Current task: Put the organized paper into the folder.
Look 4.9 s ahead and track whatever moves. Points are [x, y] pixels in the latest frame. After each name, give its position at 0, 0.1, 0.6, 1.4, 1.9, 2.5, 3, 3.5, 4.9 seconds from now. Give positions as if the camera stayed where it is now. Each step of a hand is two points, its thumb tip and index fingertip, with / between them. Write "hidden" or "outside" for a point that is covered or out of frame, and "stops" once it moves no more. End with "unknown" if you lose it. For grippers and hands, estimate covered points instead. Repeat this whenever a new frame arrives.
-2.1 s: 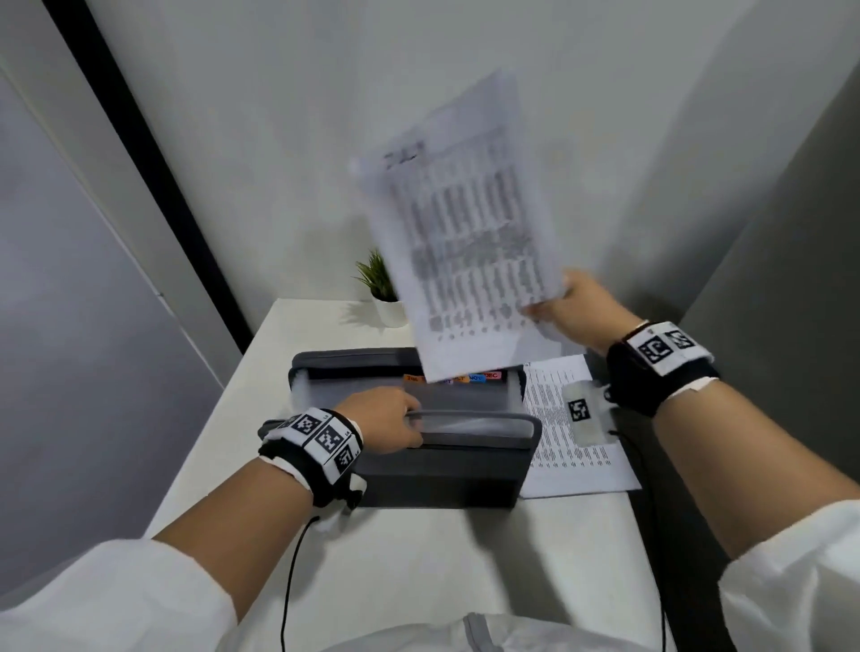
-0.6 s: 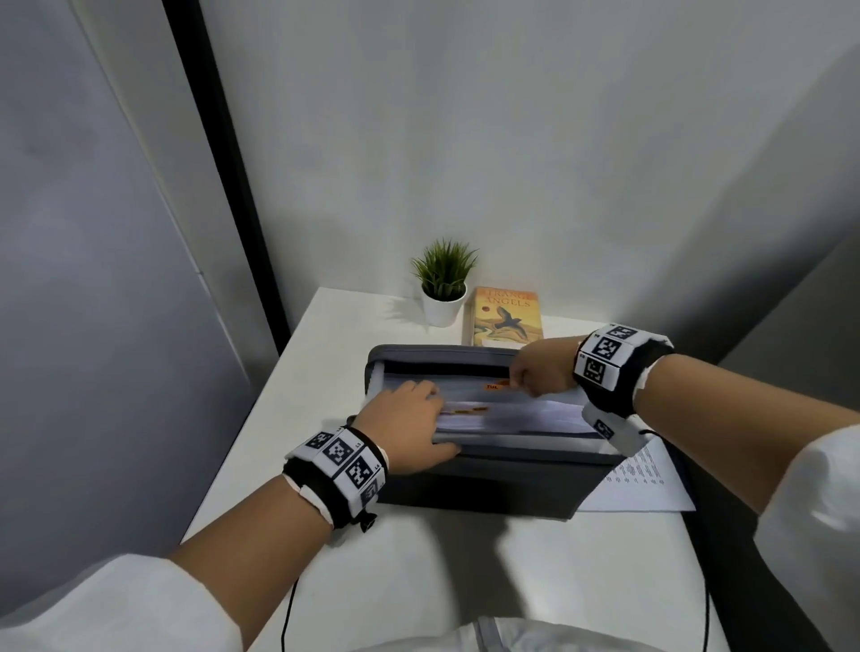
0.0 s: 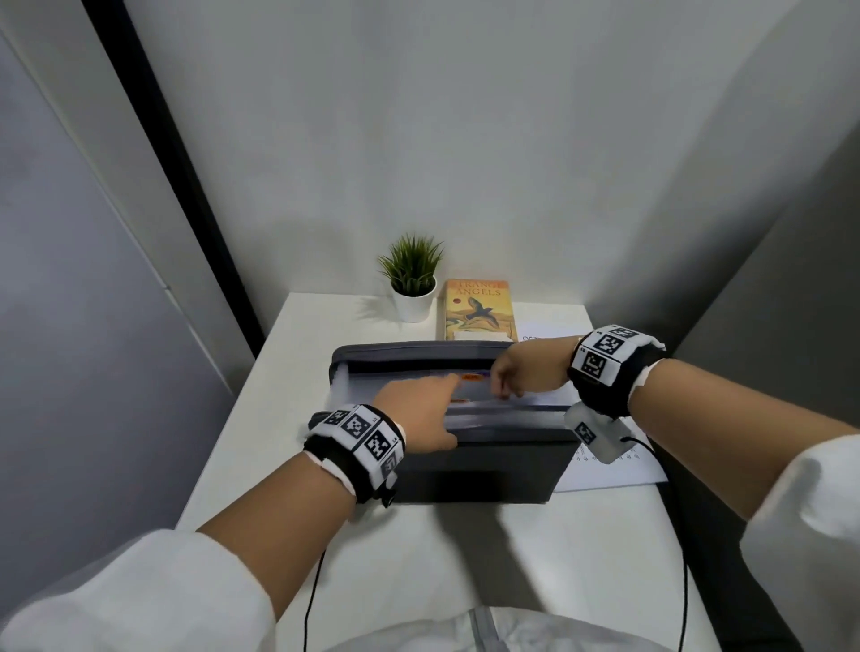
gray expanding file folder: [454, 428] [456, 425] [456, 417] [456, 417] [464, 417] [473, 431] [460, 420] stops
printed August paper: [598, 437] [598, 437] [598, 437] [600, 408] [644, 237] [479, 335] [451, 373] hidden hidden
left hand: [452, 435]/[456, 386] [452, 427]/[453, 404] [452, 410]/[445, 404] [450, 413]/[444, 404] [463, 419]/[460, 411] [469, 421]/[459, 412] [430, 425]/[407, 402] [419, 429]/[415, 407] [465, 414]/[459, 400]
right hand: [515, 381]/[501, 398] [536, 368]/[520, 379] [661, 467]/[668, 473] [618, 447]/[622, 444] [664, 297]/[662, 293] [552, 326]/[540, 330] [506, 361]/[498, 364] [481, 387]/[479, 393] [650, 445]/[654, 453]

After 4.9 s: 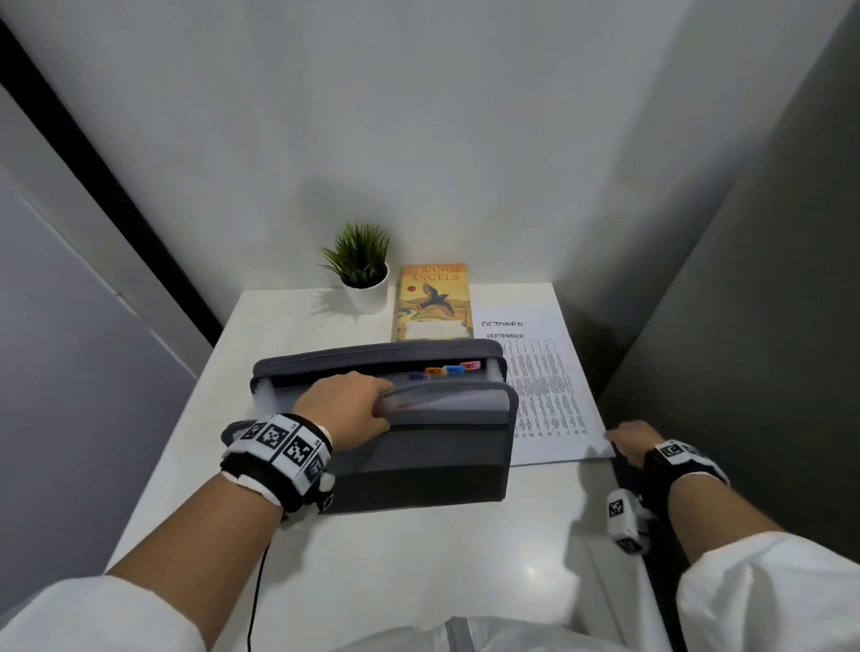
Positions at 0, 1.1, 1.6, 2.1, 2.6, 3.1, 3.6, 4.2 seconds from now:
gray expanding file folder: [383, 428] [390, 427] [384, 438] [388, 451] [379, 452] [378, 444] stops
printed September paper: [544, 393] [553, 370] [384, 224] [310, 388] [264, 397] hidden hidden hidden
left hand: [389, 419]/[385, 403] [393, 430]/[385, 421] [392, 439]/[383, 430] [372, 447]/[349, 414] [354, 445]/[331, 422] [350, 460]/[338, 426] [354, 451]/[338, 420] [356, 445]/[346, 393]
right hand: [605, 432]/[611, 440] [587, 397]/[581, 395] [511, 286]/[502, 267] [470, 322]/[446, 329] [433, 340]/[424, 338] [387, 397]/[397, 400] [440, 374]/[435, 381] [449, 393]/[439, 386]

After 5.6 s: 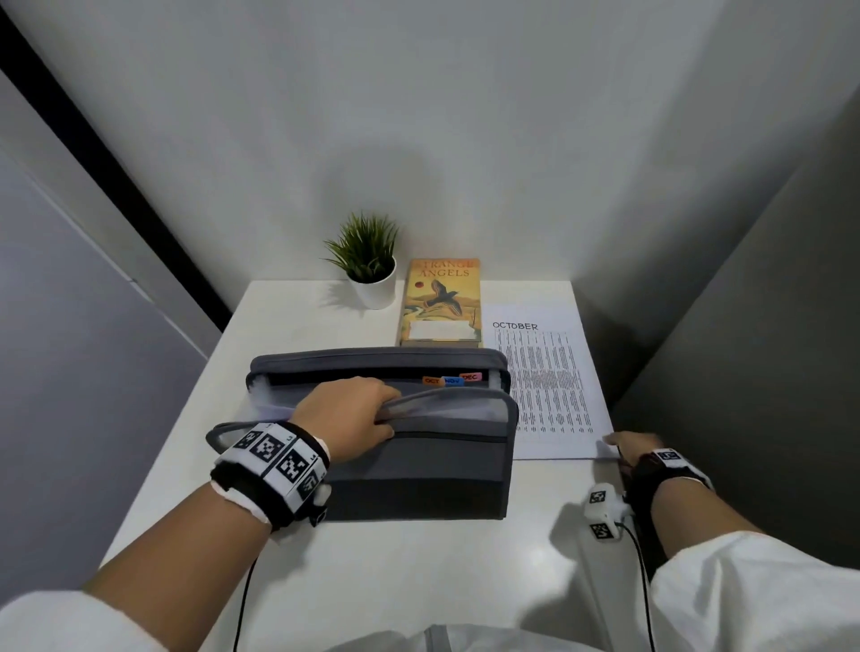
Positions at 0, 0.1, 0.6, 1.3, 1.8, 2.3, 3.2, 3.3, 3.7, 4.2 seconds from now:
gray expanding file folder: [376, 434] [378, 434] [377, 433] [374, 446] [374, 470] [360, 478] [349, 477] [349, 476] [352, 465] [365, 458]
printed October paper: [544, 380] [544, 380] [542, 378] [565, 287] [345, 331] [337, 387] [365, 450] hidden hidden hidden
left hand: [396, 426]/[389, 415] [395, 425]/[386, 415] [394, 426]/[382, 418] [396, 450]/[392, 429] [398, 469]/[391, 438] [328, 475]/[301, 441] [317, 499]/[312, 454] [316, 494]/[309, 446] [317, 478]/[315, 439] [374, 476]/[381, 430]
right hand: [603, 444]/[608, 451] [603, 442]/[609, 449] [577, 428]/[593, 431] [604, 346]/[599, 337] [477, 334]/[460, 343] [451, 341]/[413, 341] [375, 405]/[383, 403] [381, 417]/[391, 415] [430, 410]/[447, 412] [457, 409]/[444, 421]

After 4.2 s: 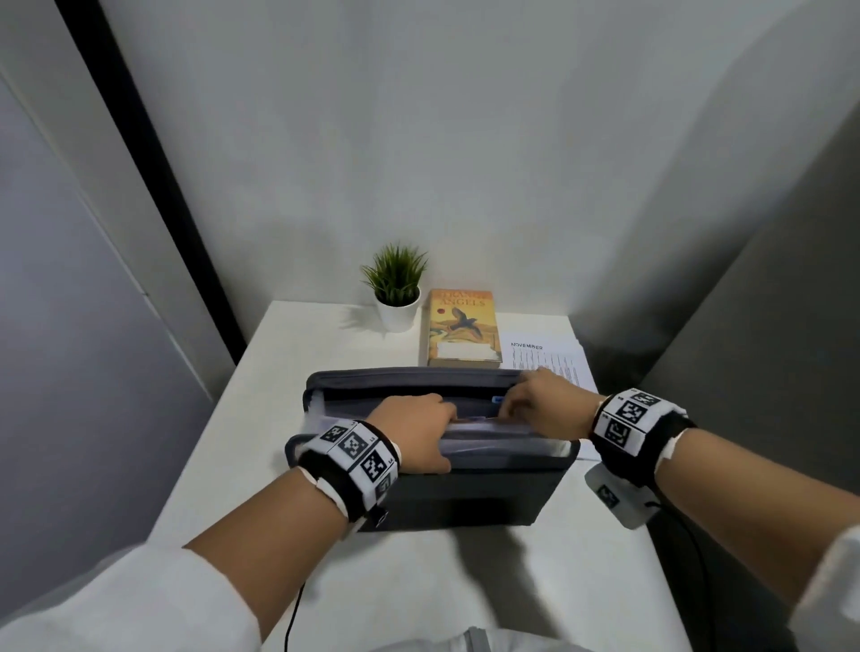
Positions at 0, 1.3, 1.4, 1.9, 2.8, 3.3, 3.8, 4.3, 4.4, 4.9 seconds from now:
gray expanding file folder: [437, 450] [444, 424] [448, 431] [449, 433] [447, 436] [454, 457] [449, 452] [447, 454] [446, 452] [442, 446]
printed November paper: [551, 374] [566, 409] [566, 411] [554, 403] [595, 221] [459, 347] [425, 388] hidden hidden hidden
left hand: [449, 464]/[447, 426] [455, 419]/[467, 396] [455, 423]/[467, 406] [452, 425]/[461, 416] [457, 432]/[460, 428] [458, 454]/[446, 419] [415, 451]/[383, 425] [412, 468]/[396, 428] [413, 466]/[397, 427] [414, 451]/[409, 412]
right hand: [515, 408]/[502, 419] [613, 454]/[641, 445] [617, 453]/[654, 440] [594, 437]/[594, 423] [620, 291]/[623, 277] [528, 335]/[501, 330] [492, 358]/[473, 360] [459, 417]/[446, 409] [468, 422]/[453, 414] [513, 390]/[510, 393]

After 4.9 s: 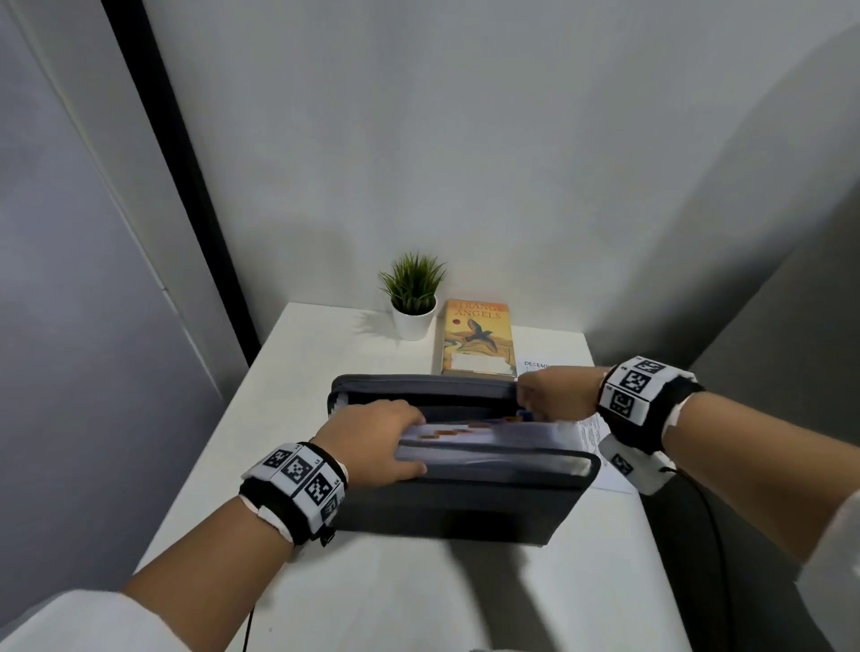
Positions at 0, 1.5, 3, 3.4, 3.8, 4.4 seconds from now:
gray expanding file folder: [457, 460] [465, 444] [459, 488] [458, 480] [450, 474] [426, 487]
printed December paper: [585, 428] [586, 446] [468, 396] [435, 427] hidden hidden
left hand: [428, 464]/[424, 423] [470, 442]/[472, 429] [420, 491]/[405, 451] [415, 494]/[401, 452] [410, 492]/[397, 445] [398, 438]/[381, 411]
right hand: [530, 407]/[527, 409] [616, 486]/[634, 485] [541, 368]/[530, 372] [501, 419]/[494, 416] [460, 435]/[447, 426] [430, 452]/[443, 437]

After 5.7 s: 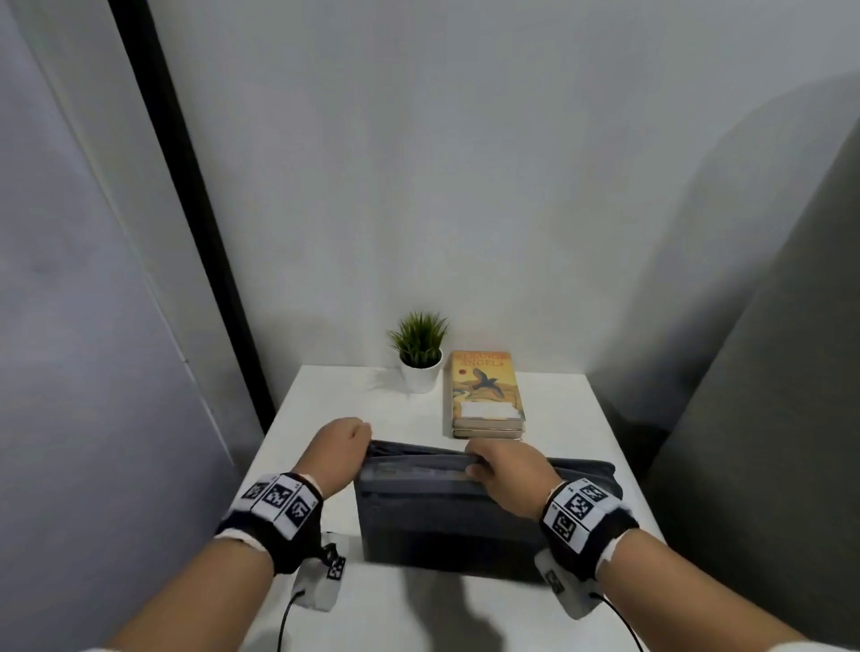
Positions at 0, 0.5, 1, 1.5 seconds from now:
gray expanding file folder: [477, 511] [484, 512] [484, 445] [468, 381]
left hand: [360, 433]/[356, 455] [438, 440]/[433, 430] [404, 447]/[397, 437] [379, 392]/[375, 381]
right hand: [470, 463]/[470, 466] [438, 445]/[433, 461] [522, 361]/[504, 379] [587, 460]/[565, 456]

